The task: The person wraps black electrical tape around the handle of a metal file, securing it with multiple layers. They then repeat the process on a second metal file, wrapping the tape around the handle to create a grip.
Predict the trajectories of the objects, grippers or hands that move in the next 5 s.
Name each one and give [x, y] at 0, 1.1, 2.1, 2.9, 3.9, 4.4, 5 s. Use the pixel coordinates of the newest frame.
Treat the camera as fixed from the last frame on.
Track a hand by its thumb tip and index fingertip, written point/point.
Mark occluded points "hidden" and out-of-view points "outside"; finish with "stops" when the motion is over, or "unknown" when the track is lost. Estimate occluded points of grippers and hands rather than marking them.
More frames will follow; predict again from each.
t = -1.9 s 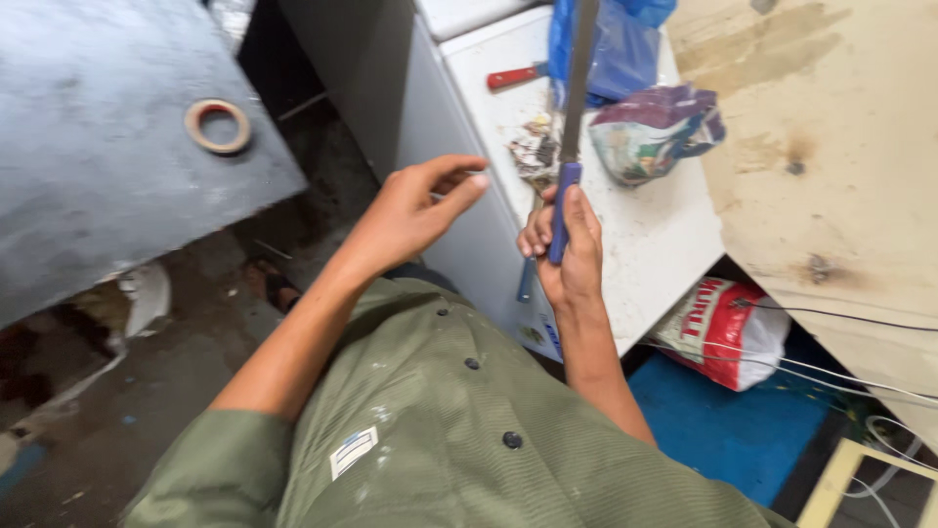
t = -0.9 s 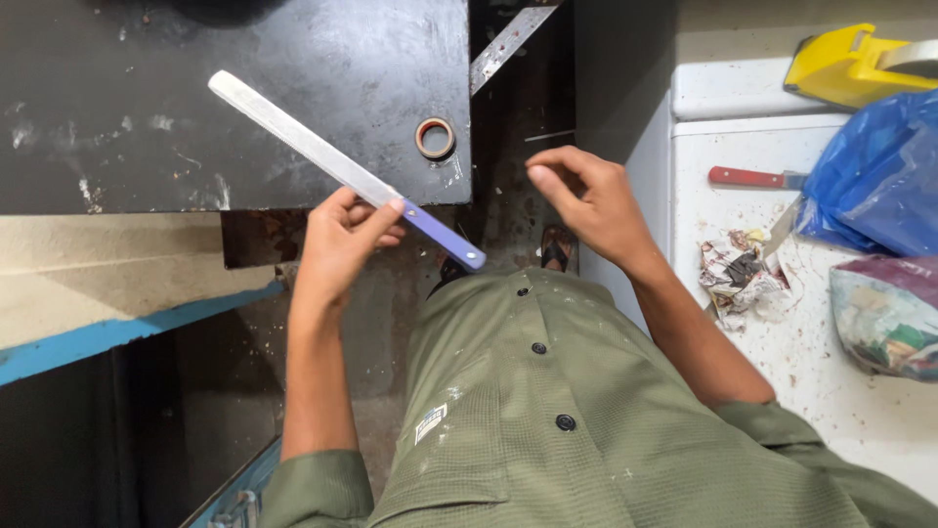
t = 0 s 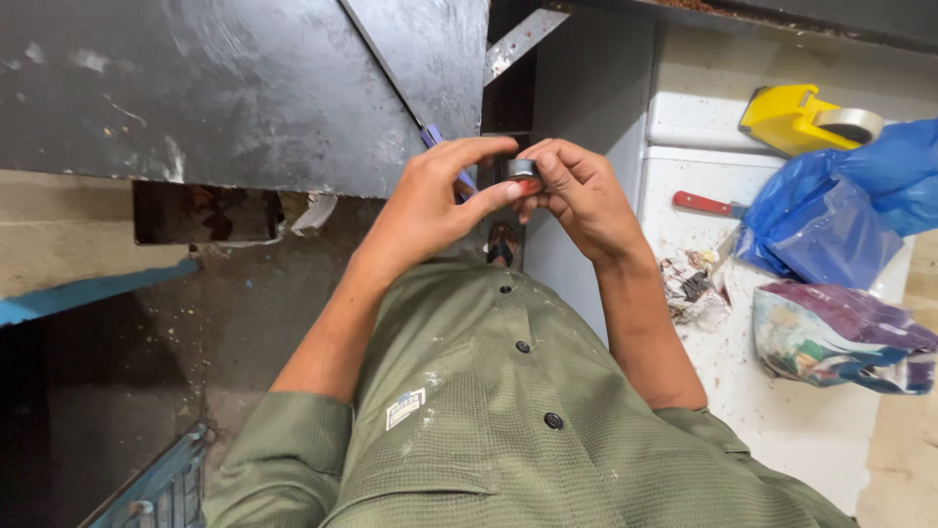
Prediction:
roll of black electrical tape: [523, 176] [488, 234] [476, 237] [467, 225] [449, 250] [458, 256] [473, 257]
left hand: [510, 189]/[504, 141] [515, 262]/[503, 232] [477, 255]/[473, 227] [472, 247]/[467, 220] [475, 223]/[458, 238] [493, 233]/[469, 239] [486, 242]/[475, 256]
right hand: [548, 157]/[522, 165] [516, 237]/[516, 236] [545, 200]/[545, 184] [492, 221]/[491, 219] [500, 224]/[499, 227] [500, 234]/[496, 236] [507, 224]/[494, 234]

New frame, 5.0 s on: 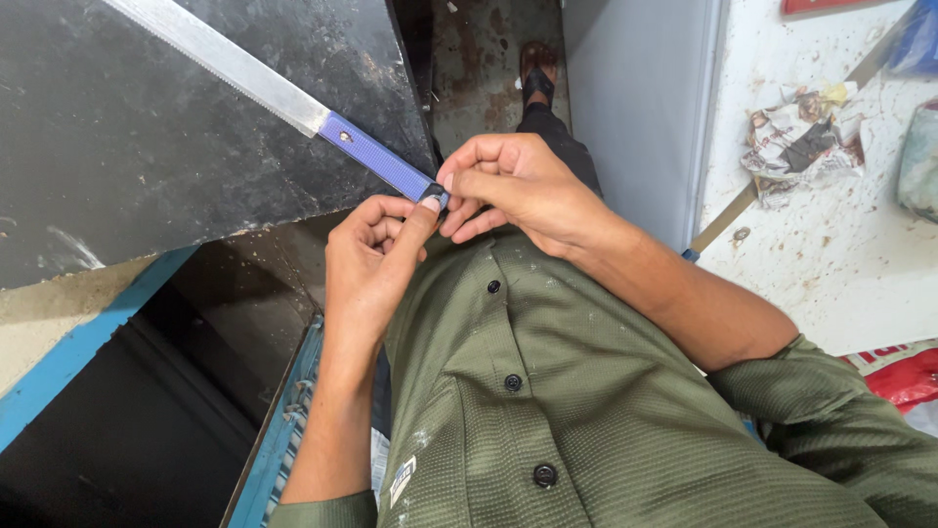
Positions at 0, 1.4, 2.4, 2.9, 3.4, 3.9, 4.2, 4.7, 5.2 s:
long metal blade with purple handle: [276, 94] [327, 126] [304, 110] [283, 104] [251, 169] [290, 149] [259, 97] [290, 172] [366, 224]
roll of black electrical tape: [428, 214] [490, 242] [529, 188] [559, 184] [585, 219] [561, 268] [541, 240] [551, 284] [579, 261]
left hand: [432, 202]/[429, 215] [492, 209]/[476, 181] [496, 220]/[463, 161] [505, 194]/[461, 144] [511, 166]/[452, 118] [539, 177]/[485, 111] [541, 190]/[500, 119] [554, 237]/[528, 192] [555, 267]/[501, 187]
right hand: [450, 174]/[443, 181] [512, 215]/[518, 174] [536, 186]/[522, 167] [574, 165]/[565, 140] [587, 275]/[624, 236] [561, 315]/[602, 299] [567, 286]/[590, 242] [595, 265]/[542, 207] [616, 239]/[595, 177]

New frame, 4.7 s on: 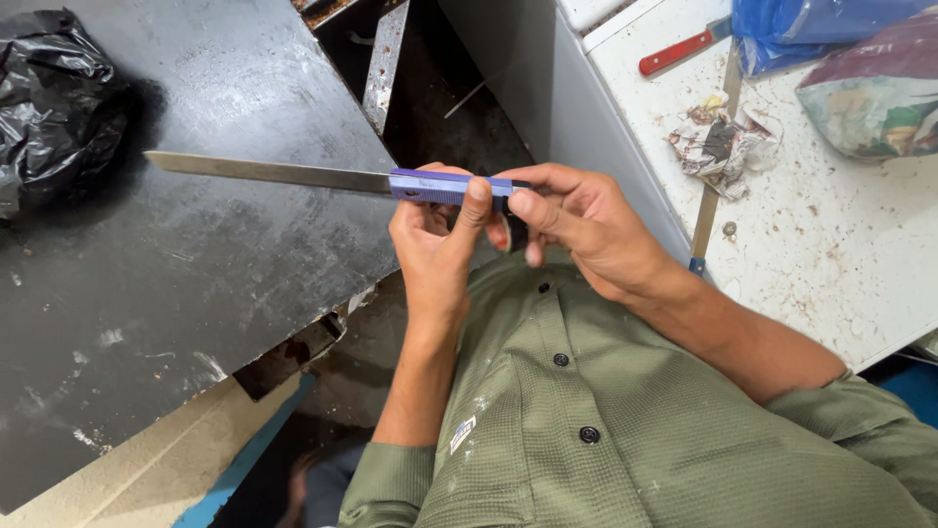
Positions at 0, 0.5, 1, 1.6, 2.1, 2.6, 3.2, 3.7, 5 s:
long metal blade with purple handle: [346, 179] [386, 202] [404, 244] [397, 254] [384, 242] [391, 244] [396, 267] [407, 254] [418, 263]
roll of black electrical tape: [509, 230] [525, 215] [541, 201] [498, 154] [487, 140] [517, 186] [458, 163] [497, 206] [507, 230]
left hand: [483, 186]/[476, 183] [494, 206]/[445, 168] [471, 197]/[444, 233] [501, 205]/[465, 227] [472, 182]/[438, 210] [453, 186]/[446, 219] [483, 211]/[460, 235] [450, 192]/[452, 230] [449, 210]/[467, 248]
right hand: [518, 199]/[489, 191] [539, 193]/[519, 170] [587, 160]/[518, 154] [501, 153]/[495, 126] [504, 162]/[504, 119] [560, 113]/[524, 149] [496, 92]/[488, 112] [569, 130]/[519, 179] [554, 150]/[515, 197]

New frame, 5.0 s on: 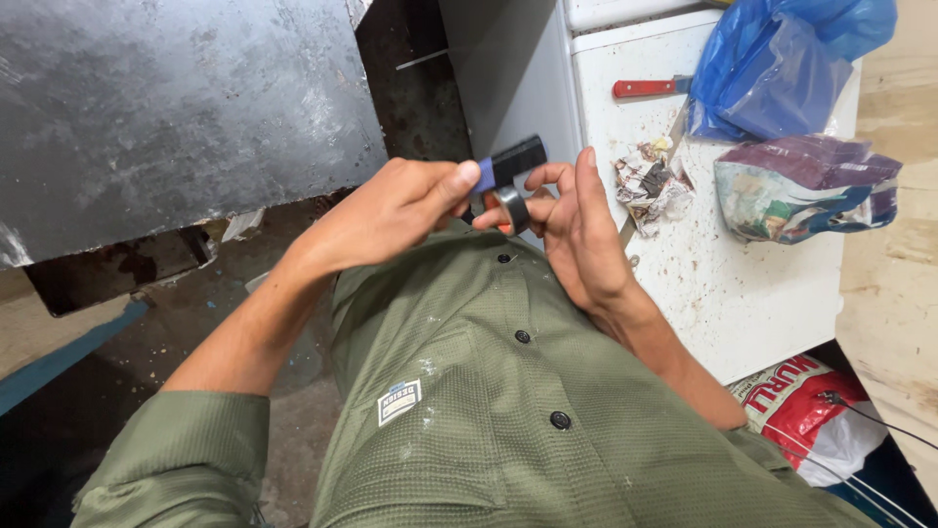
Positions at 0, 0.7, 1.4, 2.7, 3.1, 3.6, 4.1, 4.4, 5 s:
long metal blade with purple handle: [407, 213] [398, 216] [424, 234] [438, 192] [444, 200] [447, 178] [407, 195] [409, 194] [437, 202]
roll of black electrical tape: [509, 211] [491, 155] [495, 188] [522, 190] [545, 186] [544, 178] [520, 148] [518, 131] [523, 161]
left hand: [473, 169]/[458, 216] [482, 182]/[457, 201] [492, 195]/[468, 244] [489, 155]/[504, 151] [503, 176]/[498, 174] [486, 164]/[464, 196] [493, 202]/[459, 202] [478, 176]/[451, 190] [500, 202]/[458, 220]
right hand: [592, 152]/[523, 183] [623, 102]/[542, 129] [621, 128]/[538, 160] [618, 162]/[549, 172] [532, 167]/[522, 151] [634, 146]/[540, 137] [656, 40]/[515, 87] [664, 101]/[530, 113] [686, 100]/[554, 127]

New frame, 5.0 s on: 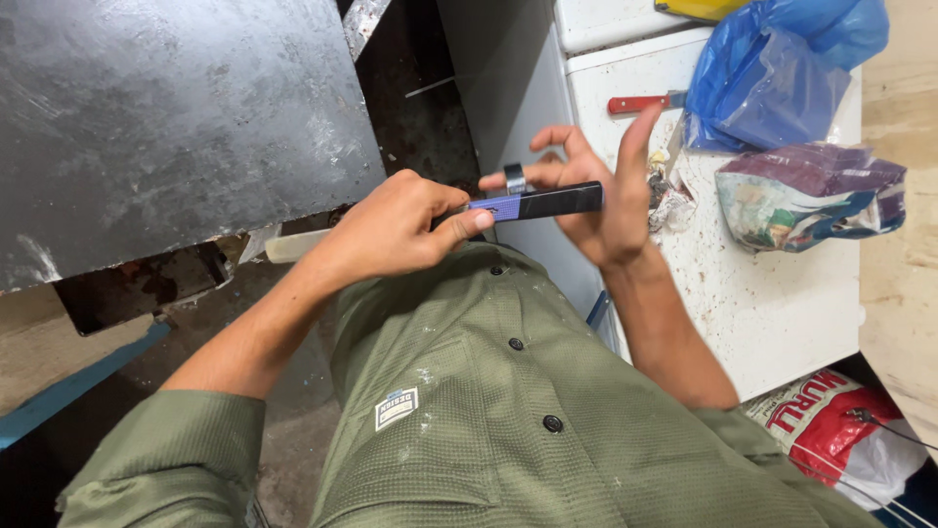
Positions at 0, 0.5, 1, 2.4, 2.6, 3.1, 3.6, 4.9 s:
long metal blade with purple handle: [432, 223] [406, 206] [416, 198] [421, 206] [441, 213] [434, 212] [431, 197] [422, 194]
roll of black electrical tape: [514, 182] [494, 174] [491, 220] [485, 219] [502, 214] [499, 160] [488, 210] [471, 194]
left hand: [492, 221]/[454, 239] [462, 185]/[442, 204] [459, 182]/[438, 215] [462, 182]/[453, 211] [483, 194]/[467, 229] [481, 202]/[468, 220] [462, 181]/[454, 214] [456, 180]/[463, 205]
right hand: [665, 119]/[543, 148] [648, 171]/[496, 198] [641, 179]/[484, 208] [625, 186]/[476, 228] [631, 172]/[488, 204] [667, 116]/[513, 151] [643, 198]/[503, 217] [674, 179]/[520, 210]

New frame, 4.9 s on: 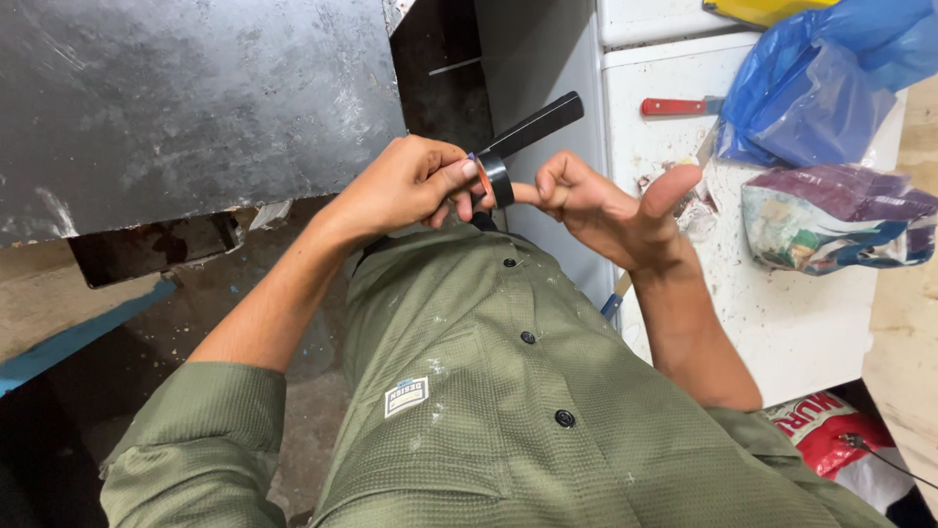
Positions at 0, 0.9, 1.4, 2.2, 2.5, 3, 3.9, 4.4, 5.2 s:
long metal blade with purple handle: [440, 177] [458, 223] [445, 214] [470, 189] [453, 212] [437, 210] [474, 216] [479, 198] [488, 199]
roll of black electrical tape: [492, 180] [499, 180] [505, 185] [531, 193] [503, 183] [504, 167] [520, 245] [537, 195] [559, 211]
left hand: [476, 166]/[481, 193] [506, 217]/[481, 245] [489, 207]/[479, 224] [498, 153]/[489, 219] [510, 211]/[473, 240] [504, 216]/[456, 221] [512, 191]/[471, 244] [510, 140]/[512, 185] [519, 157]/[488, 214]
right hand: [708, 177]/[541, 200] [712, 89]/[545, 177] [733, 228]/[573, 199] [525, 241]/[583, 218] [689, 116]/[568, 162] [575, 130]/[566, 123] [617, 109]/[541, 144] [527, 194]/[517, 163] [542, 193]/[539, 191]

